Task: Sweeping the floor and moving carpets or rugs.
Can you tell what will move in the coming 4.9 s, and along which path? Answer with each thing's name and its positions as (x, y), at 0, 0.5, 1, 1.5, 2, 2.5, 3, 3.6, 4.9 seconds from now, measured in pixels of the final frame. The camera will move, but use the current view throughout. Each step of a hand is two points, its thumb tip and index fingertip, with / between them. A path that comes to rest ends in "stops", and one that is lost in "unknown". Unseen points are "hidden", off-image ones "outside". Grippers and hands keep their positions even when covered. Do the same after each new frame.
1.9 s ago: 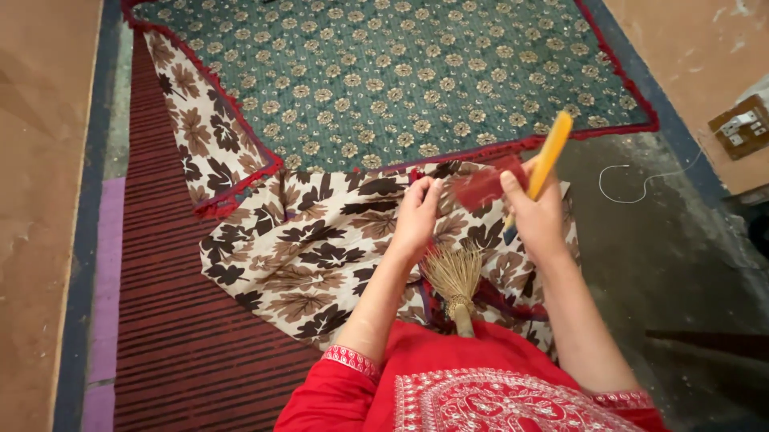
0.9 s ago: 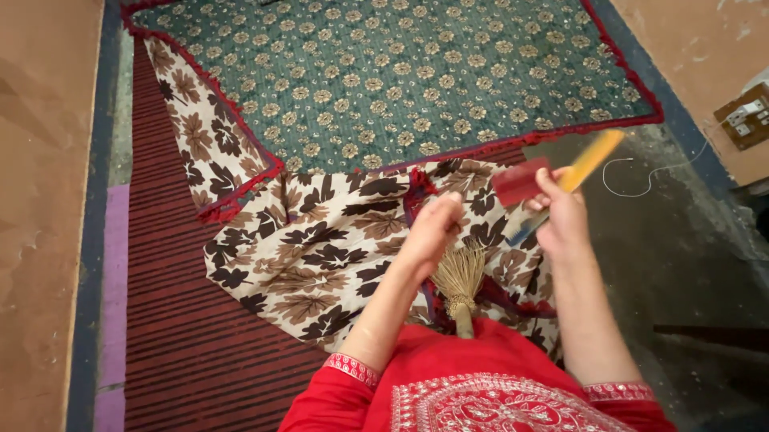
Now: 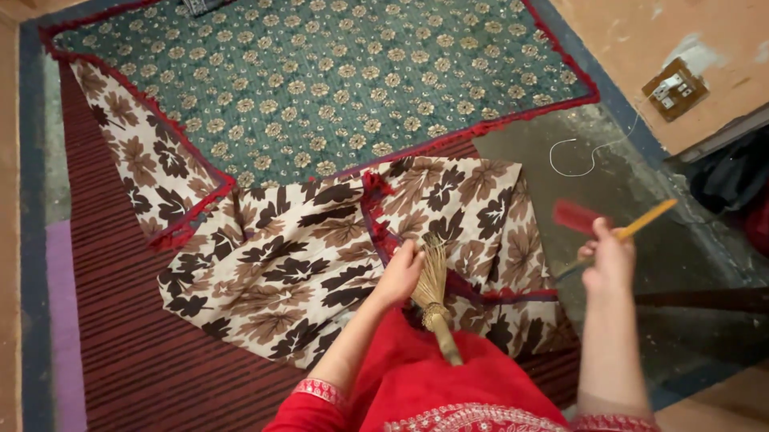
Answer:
straw hand broom: (433, 302) (433, 302) (433, 302) (433, 302) (433, 302) (432, 277) (359, 217) (131, 375) (43, 416)
yellow and blue comb: (619, 236) (468, 179) (405, 87) (385, 89) (368, 159) (355, 252) (225, 334) outside outside
small red comb: (577, 217) (446, 188) (391, 113) (364, 112) (379, 159) (356, 241) (229, 314) outside outside
left hand: (423, 248)/(418, 256) (413, 180)/(409, 180) (360, 40)/(342, 34) (371, 125)/(382, 133) (377, 167)/(382, 163) (348, 246)/(359, 241) (231, 323)/(239, 307) outside outside
right hand: (593, 218)/(604, 227) (462, 187)/(463, 193) (407, 117)/(408, 122) (400, 108)/(402, 113) (410, 183)/(411, 172) (416, 279)/(422, 286) (299, 239)/(301, 239) (31, 421)/(28, 419) outside

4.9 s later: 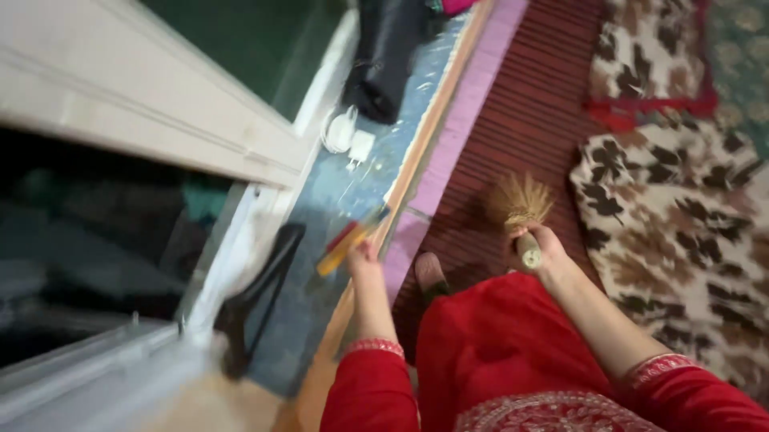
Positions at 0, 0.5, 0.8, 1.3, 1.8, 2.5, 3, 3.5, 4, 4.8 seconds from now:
straw hand broom: (520, 216) (530, 250) (568, 291) (564, 264) (555, 379) (471, 312) (554, 316) (592, 389) (639, 329) (727, 344)
yellow and blue comb: (353, 240) (346, 224) (369, 206) (369, 206) (369, 206) (369, 206) (369, 206) hidden hidden hidden
small red comb: (342, 235) (334, 226) (331, 222) hidden hidden hidden hidden hidden hidden hidden
left hand: (351, 235)/(357, 236) (334, 218)/(339, 214) (386, 210)/(387, 214) (563, 324)/(567, 357) (553, 426)/outside (477, 401)/(474, 401) (533, 394)/(519, 386) outside (640, 401)/(623, 395) (756, 419)/(735, 414)
right hand: (521, 221)/(526, 226) (544, 254)/(547, 260) (601, 296)/(596, 299) (530, 337)/(529, 337) outside (489, 415)/(486, 413) (485, 379)/(483, 381) outside (615, 392)/(608, 389) (742, 412)/(738, 417)

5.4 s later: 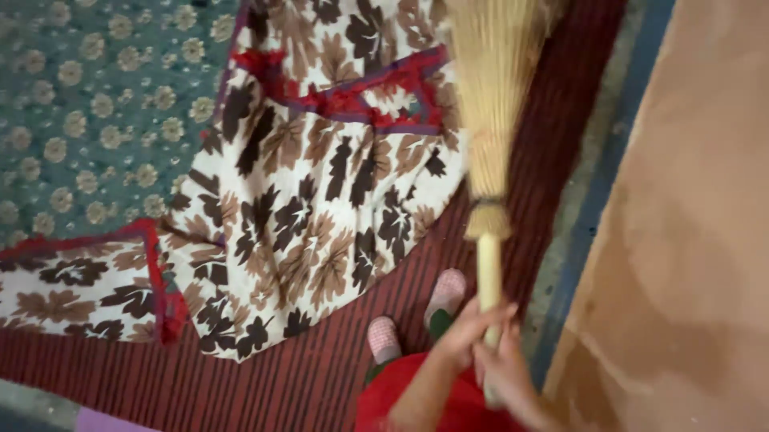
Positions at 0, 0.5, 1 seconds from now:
straw hand broom: (488, 180) (534, 124) (473, 202)
left hand: (509, 307)/(503, 304) (591, 183)/(591, 197) (532, 256)/(533, 271)
right hand: (476, 338)/(484, 319) (579, 211)/(582, 215) (533, 299)/(525, 297)

